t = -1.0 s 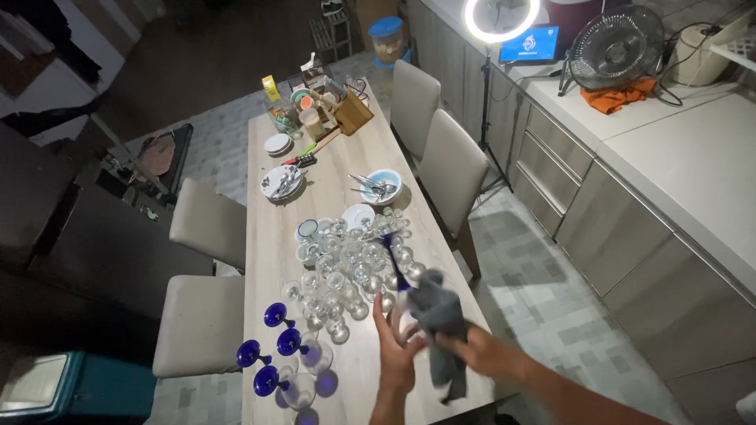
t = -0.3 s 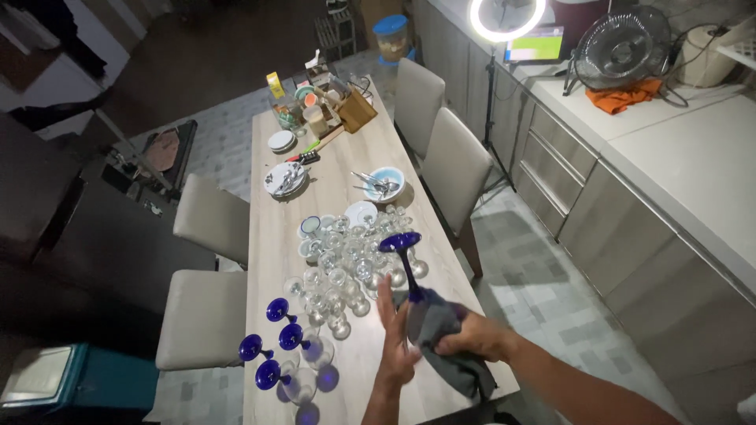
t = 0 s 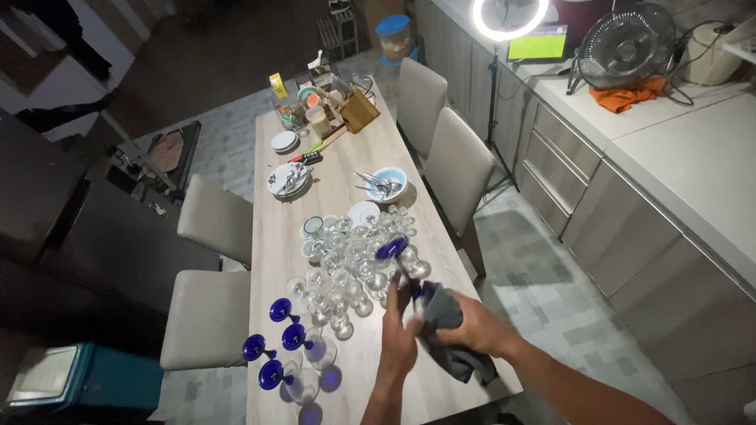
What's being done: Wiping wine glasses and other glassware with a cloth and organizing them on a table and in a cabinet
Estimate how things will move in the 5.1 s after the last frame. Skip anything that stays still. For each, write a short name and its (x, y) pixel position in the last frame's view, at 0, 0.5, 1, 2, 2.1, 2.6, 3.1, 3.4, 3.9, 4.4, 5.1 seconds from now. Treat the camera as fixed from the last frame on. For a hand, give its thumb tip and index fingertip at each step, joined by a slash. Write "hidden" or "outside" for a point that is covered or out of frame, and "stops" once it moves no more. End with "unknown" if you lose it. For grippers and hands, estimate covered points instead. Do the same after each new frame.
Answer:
blue-stemmed wine glass: (417, 295) (426, 312) (432, 312) (441, 329) (440, 332) (430, 331) (424, 331) (435, 332) (426, 329) (430, 334) (417, 334)
dark gray cloth: (450, 331) (462, 350) (455, 338) (462, 351) (461, 354) (451, 350) (463, 350) (454, 356) (446, 348) (449, 355) (443, 361)
left hand: (415, 308)/(399, 273) (410, 296)/(431, 298) (408, 292)/(418, 297) (440, 305)/(440, 295) (439, 311)/(442, 304) (421, 301)/(426, 295) (398, 291)/(404, 286) (421, 295)/(425, 289) (412, 296)/(417, 290) (417, 300)/(422, 294) (400, 301)/(406, 295)
right hand: (428, 336)/(427, 307) (441, 350)/(438, 339) (433, 321)/(441, 331) (435, 341)/(449, 342) (436, 348)/(449, 343) (442, 356)/(444, 337) (458, 369)/(437, 336) (446, 360)/(443, 349) (429, 349)/(428, 340) (430, 353)/(430, 345) (433, 375)/(421, 347)

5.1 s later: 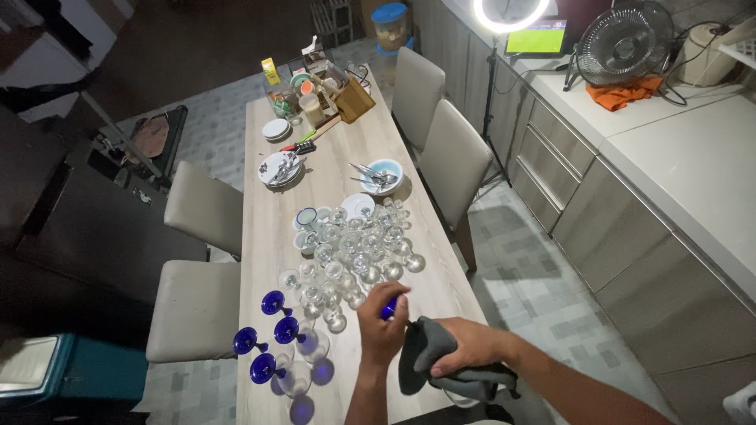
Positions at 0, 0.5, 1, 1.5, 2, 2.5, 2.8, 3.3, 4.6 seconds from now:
blue-stemmed wine glass: (418, 332) (396, 328) (394, 326) (400, 317) (391, 320) (407, 312) (419, 315) (449, 306) (457, 329)
dark gray cloth: (443, 359) (432, 341) (437, 335) (448, 335) (437, 341) (444, 347) (445, 349) (460, 309) (479, 286)
left hand: (401, 298)/(408, 292) (355, 283)/(367, 280) (342, 289)/(354, 285) (338, 297)/(340, 275) (347, 295)/(370, 310) (392, 294)/(407, 314) (413, 300)/(428, 295) (444, 333)/(435, 314) (443, 384)/(449, 323)
right hand: (434, 373)/(421, 345) (443, 376)/(418, 328) (444, 319)/(426, 316) (463, 305)/(437, 308) (448, 323)/(432, 316) (438, 370)/(427, 335) (426, 360)/(423, 342) (453, 270)/(457, 299) (485, 279)/(475, 268)

